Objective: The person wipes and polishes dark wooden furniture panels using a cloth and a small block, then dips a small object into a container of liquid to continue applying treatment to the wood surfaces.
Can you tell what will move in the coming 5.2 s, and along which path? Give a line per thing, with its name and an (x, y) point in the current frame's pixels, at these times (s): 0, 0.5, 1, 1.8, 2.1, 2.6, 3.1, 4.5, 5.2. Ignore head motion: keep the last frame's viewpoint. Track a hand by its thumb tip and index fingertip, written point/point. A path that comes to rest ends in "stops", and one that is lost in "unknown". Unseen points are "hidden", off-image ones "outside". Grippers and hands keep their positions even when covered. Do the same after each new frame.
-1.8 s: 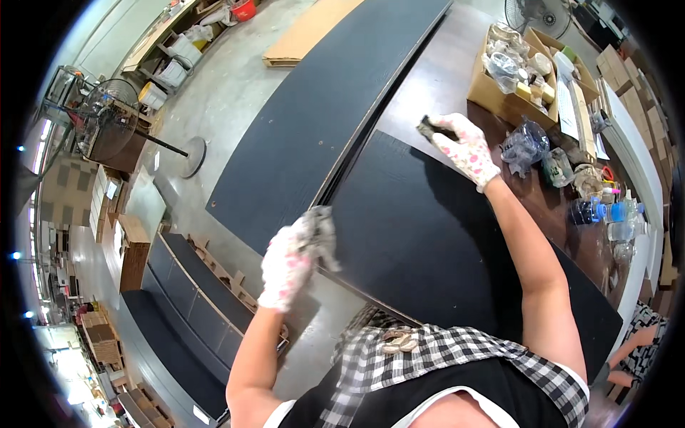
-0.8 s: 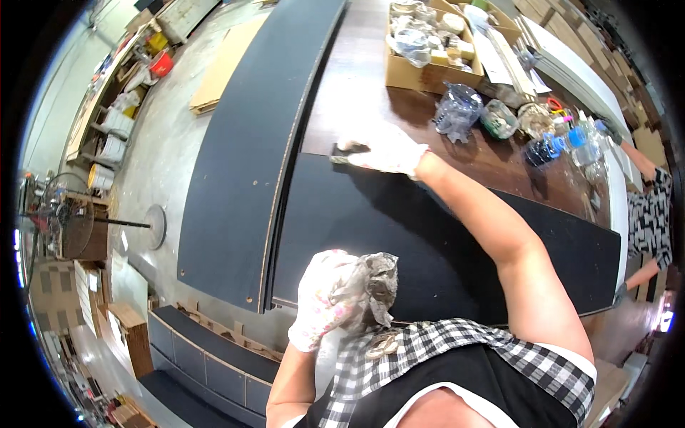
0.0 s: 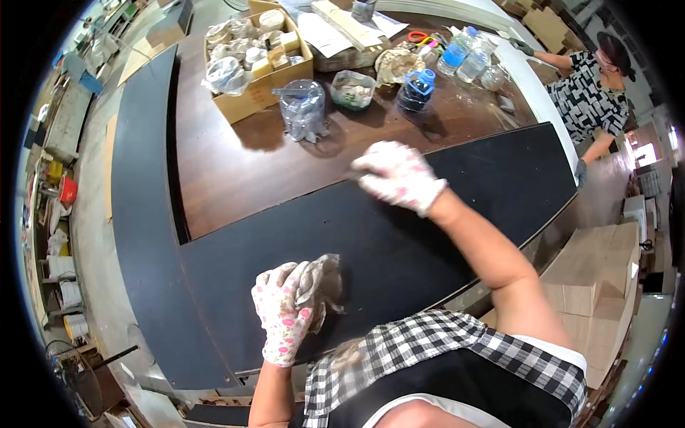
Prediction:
dirty gray cloth: (320, 287) (352, 262) (463, 202) (460, 199) (461, 197) (500, 170) (541, 121) (112, 248) (210, 258)
small black sanding block: (359, 174) (462, 140) (513, 121) (537, 117) (500, 125) (556, 158) (556, 170) (539, 159) (495, 161)
left hand: (308, 301)/(306, 265) (345, 262)/(341, 247) (458, 201)/(457, 187) (464, 202)/(450, 186) (468, 200)/(449, 184) (495, 162)/(495, 150) (541, 118)/(538, 109) (84, 247)/(79, 227) (216, 260)/(214, 246)
right hand: (365, 181)/(361, 166) (466, 146)/(465, 139) (514, 123)/(511, 120) (537, 119)/(539, 117) (503, 130)/(501, 126) (556, 161)/(558, 153) (557, 175)/(558, 167) (546, 163)/(545, 147) (501, 164)/(501, 147)

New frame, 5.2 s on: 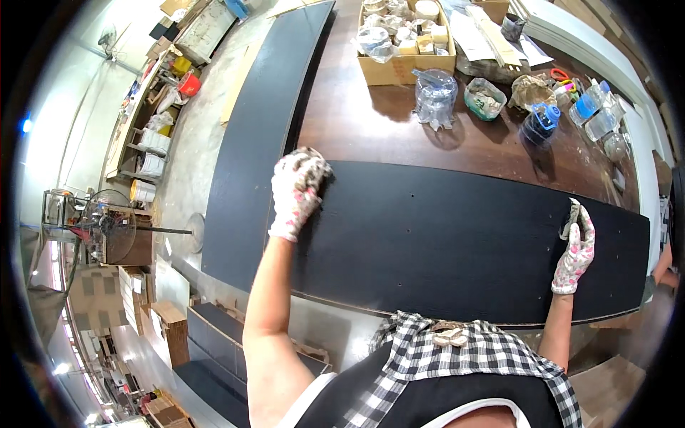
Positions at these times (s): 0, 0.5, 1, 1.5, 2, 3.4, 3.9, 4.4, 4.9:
dirty gray cloth: (314, 169) (290, 173) (441, 168) (577, 190) (642, 210) (628, 297) (635, 224) (637, 252) (592, 306)
small black sanding block: (570, 218) (571, 229) (581, 247) (619, 283) (618, 323) (626, 325) (616, 332) (621, 332) (627, 303)
left hand: (317, 173)/(321, 163) (295, 158)/(295, 154) (446, 169)/(442, 162) (573, 187)/(577, 179) (645, 210)/(644, 203) (622, 302)/(628, 303) (636, 227)/(639, 222) (627, 261)/(640, 261) (577, 313)/(593, 318)
right hand: (573, 224)/(581, 208) (574, 235)/(581, 219) (580, 251)/(590, 238) (619, 287)/(627, 279) (616, 328)/(622, 325) (622, 326)/(628, 323) (612, 335)/(618, 335) (616, 335)/(623, 336) (625, 305)/(631, 303)

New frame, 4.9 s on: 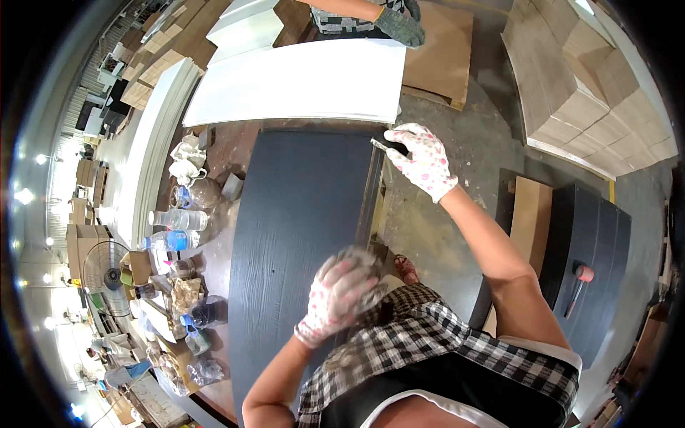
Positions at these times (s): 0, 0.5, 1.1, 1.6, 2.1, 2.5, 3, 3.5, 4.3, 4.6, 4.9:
dirty gray cloth: (361, 274) (348, 311) (298, 405) outside outside outside outside outside (298, 414) (306, 383) (332, 360)
small black sanding block: (389, 147) (387, 155) (378, 230) (341, 357) (323, 398) (311, 423) outside (318, 396) (347, 325) (375, 222) (394, 240)
left hand: (362, 306)/(375, 277) (353, 318)/(351, 304) (289, 407)/(282, 391) outside/(289, 427) outside outside outside outside (291, 416)/(280, 400) (301, 384)/(291, 369) (341, 378)/(331, 356)
right hand: (392, 151)/(390, 136) (389, 162)/(386, 146) (378, 237)/(377, 224) (346, 362)/(340, 353) (332, 400)/(319, 397) (322, 425)/(308, 424) outside (330, 399)/(323, 397) (352, 329)/(345, 320) (378, 231)/(376, 220) (395, 249)/(392, 237)

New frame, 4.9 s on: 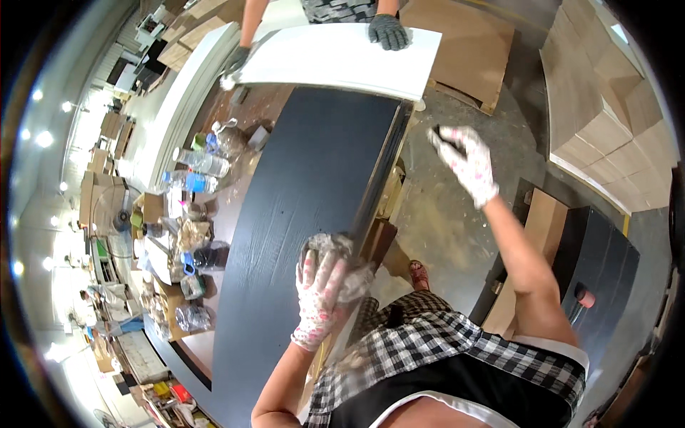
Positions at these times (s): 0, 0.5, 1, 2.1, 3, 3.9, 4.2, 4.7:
dirty gray cloth: (340, 265) (396, 101) (333, 283) outside (300, 426) (284, 341) (293, 333) (351, 236)
small black sanding block: (443, 138) (506, 207) (427, 155) (301, 392) (321, 365) (367, 225) (382, 152) (455, 129)
left hand: (345, 289)/(341, 259) (400, 125)/(403, 98) (348, 310)/(345, 281) outside (306, 426)/outside (291, 347)/(269, 338) (295, 342)/(278, 327) (359, 257)/(354, 228)
right hand: (442, 148)/(442, 134) (505, 210)/(508, 200) (433, 161)/(428, 146) (311, 389)/(299, 394) (333, 364)/(324, 367) (384, 227)/(375, 230) (403, 151)/(388, 153) (472, 143)/(463, 131)

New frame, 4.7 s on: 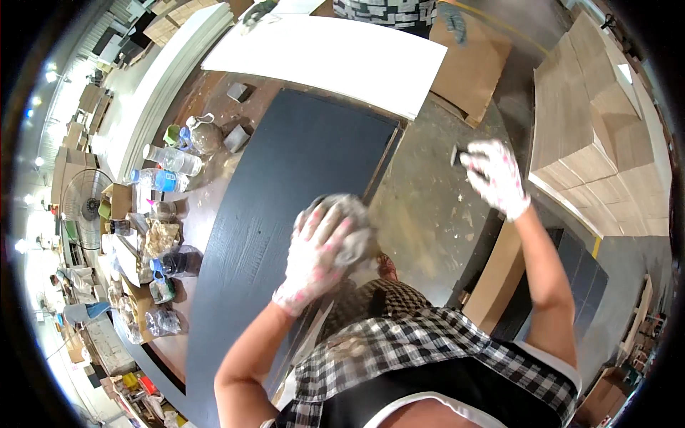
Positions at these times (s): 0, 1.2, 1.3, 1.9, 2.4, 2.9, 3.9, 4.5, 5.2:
dirty gray cloth: (345, 227) (296, 362) (262, 398) (229, 407) (251, 409) (318, 411) (298, 405) outside outside
small black sanding block: (460, 156) (315, 248) (279, 266) (232, 311) (194, 293) (208, 317) (111, 307) (138, 382) (123, 332)
long dark wooden panel: (273, 225) (273, 225) (273, 225) (273, 225) (266, 319) (269, 353) (229, 364) (224, 380) (232, 418)
left hand: (347, 248)/(349, 220) (318, 367)/(289, 362) (269, 396)/(256, 393) (233, 407)/(224, 399) (265, 409)/(247, 410) (304, 408)/(306, 401) (271, 417)/(277, 386) outside outside
right hand: (473, 172)/(467, 159) (334, 248)/(313, 248) (296, 269)/(277, 266) (237, 316)/(218, 299) (198, 294)/(177, 284) (214, 318)/(190, 306) (110, 314)/(71, 291) (156, 379)/(106, 394) (142, 340)/(98, 331)

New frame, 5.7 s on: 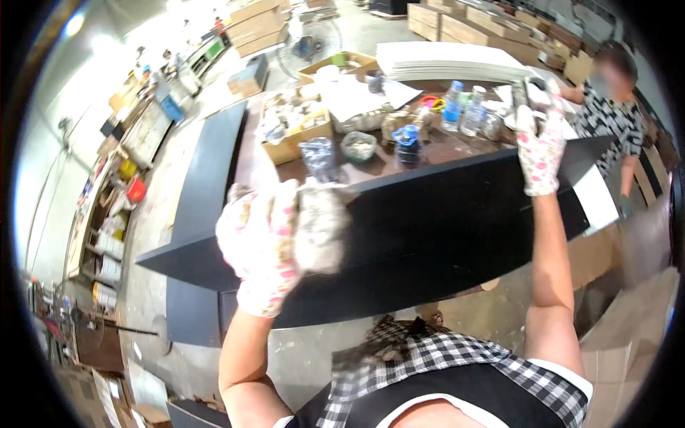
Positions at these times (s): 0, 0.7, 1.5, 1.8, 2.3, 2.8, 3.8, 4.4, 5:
dirty gray cloth: (319, 227) (599, 149) (495, 125) (451, 174) (142, 361) (142, 343) (217, 365) (418, 276) (495, 308)
small black sanding block: (523, 97) (611, 232) (610, 174) (566, 103) (616, 181) (617, 210) (549, 253) (553, 250) (559, 261)
long dark wooden panel: (385, 225) (555, 176) (549, 159) (503, 185) (406, 277) (410, 282) (414, 285) (405, 288) (440, 268)
left hand: (295, 221)/(292, 183) (592, 147)/(589, 137) (478, 138)/(488, 98) (425, 183)/(435, 128) (156, 332)/(143, 339) (133, 339)/(131, 320) (214, 363)/(216, 351) (418, 297)/(421, 270) (474, 332)/(500, 314)
right hand: (524, 107)/(548, 81) (617, 236)/(617, 229) (612, 182)/(621, 165) (565, 123)/(581, 96) (618, 199)/(630, 176) (618, 230)/(632, 208) (549, 260)/(558, 242) (553, 258)/(560, 242) (560, 267)/(568, 252)

